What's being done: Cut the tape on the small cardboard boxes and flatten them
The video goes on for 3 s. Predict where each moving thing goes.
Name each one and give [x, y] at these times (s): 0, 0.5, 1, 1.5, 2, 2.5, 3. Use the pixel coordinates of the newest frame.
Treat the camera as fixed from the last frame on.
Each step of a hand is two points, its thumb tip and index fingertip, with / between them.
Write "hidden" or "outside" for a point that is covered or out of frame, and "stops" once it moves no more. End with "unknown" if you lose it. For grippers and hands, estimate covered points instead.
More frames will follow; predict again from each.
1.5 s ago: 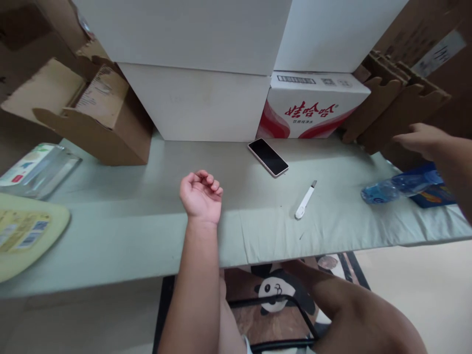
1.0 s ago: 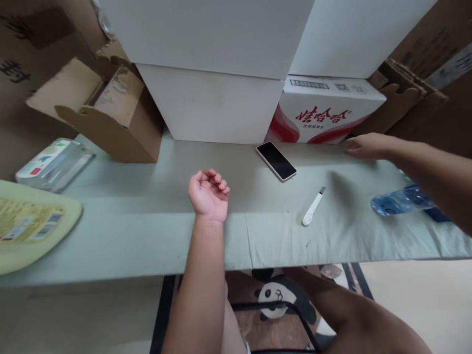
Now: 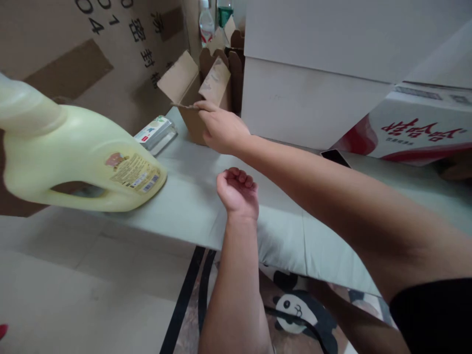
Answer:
small brown cardboard box: [201, 100] [301, 221] [356, 224] [352, 223] [373, 224] [397, 225] [324, 233]
left hand: [229, 172]/[234, 177] [216, 171]/[234, 167] [351, 182]/[339, 175] [351, 192]/[363, 188] unknown

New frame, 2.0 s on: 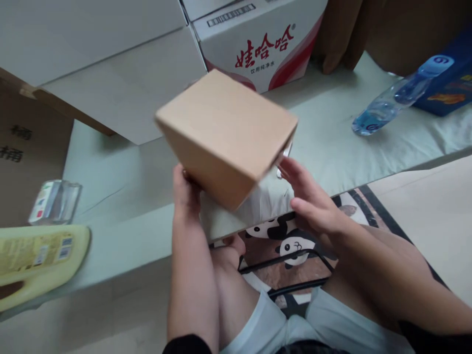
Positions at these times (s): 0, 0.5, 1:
small brown cardboard box: [253, 169] [263, 160] [243, 194]
right hand: [288, 202]/[281, 155] [291, 189]/[284, 175] [284, 184]/[281, 169]

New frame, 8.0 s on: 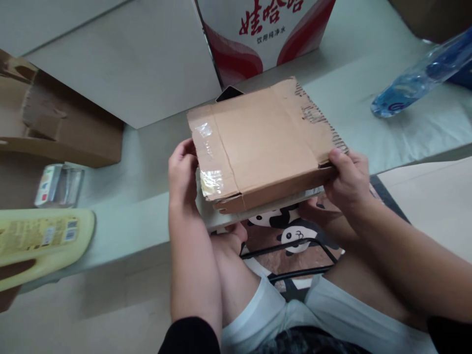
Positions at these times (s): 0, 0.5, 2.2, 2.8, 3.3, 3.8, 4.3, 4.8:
small brown cardboard box: [264, 146] [253, 162] outside outside hidden hidden hidden hidden
small brown cardboard box: [63, 120] [63, 120] [63, 120] [63, 120] [63, 120] [105, 133] [250, 154] [266, 161]
left hand: [197, 145]/[200, 144] [195, 147]/[193, 152] [153, 148]/[160, 152] [138, 156]/[146, 159] [101, 183]/[107, 185] [78, 213]/[86, 211] [102, 166]/[167, 153] [207, 135]/[205, 121]
right hand: [327, 150]/[322, 159] [327, 145]/[320, 152] outside [298, 26]/[302, 9] [65, 159]/[49, 157] [84, 147]/[87, 150] [270, 164]/[275, 156] [309, 173]/[297, 161]

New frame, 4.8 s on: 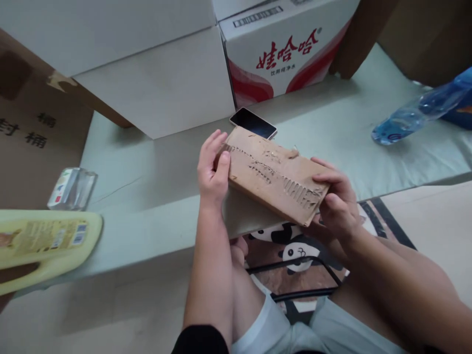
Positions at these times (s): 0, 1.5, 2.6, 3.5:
small brown cardboard box: [274, 177] [261, 197] [272, 197] [269, 196]
white utility knife: [298, 171] [298, 171] [288, 189] [273, 188]
left hand: [229, 153]/[227, 140] [214, 160]/[216, 155] [224, 163]/[227, 158] [225, 160]/[228, 157]
right hand: [321, 193]/[309, 181] [309, 192]/[289, 177] [274, 203]/[263, 179] [263, 200]/[251, 181]

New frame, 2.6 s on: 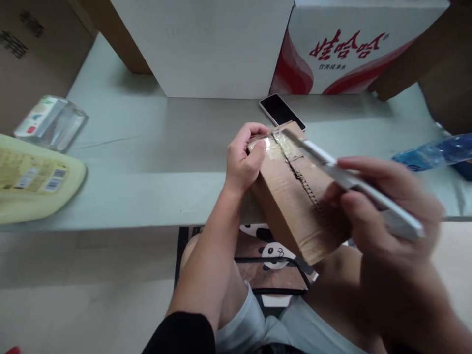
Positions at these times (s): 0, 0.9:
white utility knife: [354, 185] [319, 181]
right hand: [335, 195]/[327, 167] [308, 191]/[300, 167]

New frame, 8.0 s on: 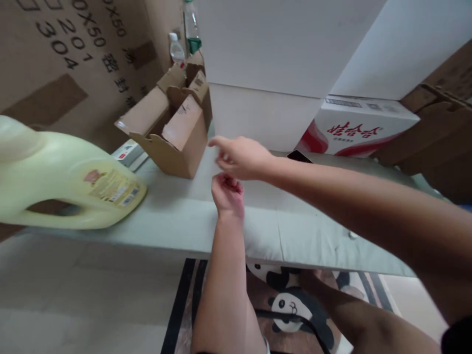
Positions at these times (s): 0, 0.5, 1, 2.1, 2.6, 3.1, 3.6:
small brown cardboard box: [171, 133] [183, 139] [319, 217] [327, 207] [344, 180] [366, 201] [306, 218]
left hand: [228, 172]/[232, 178] [172, 190]/[178, 196] [245, 168]/[274, 179] [294, 182]/[299, 179] [294, 175]/[298, 187] [308, 196]/[296, 194] [297, 183]/[287, 171]
right hand: [221, 160]/[210, 150] [202, 157]/[209, 169] unknown

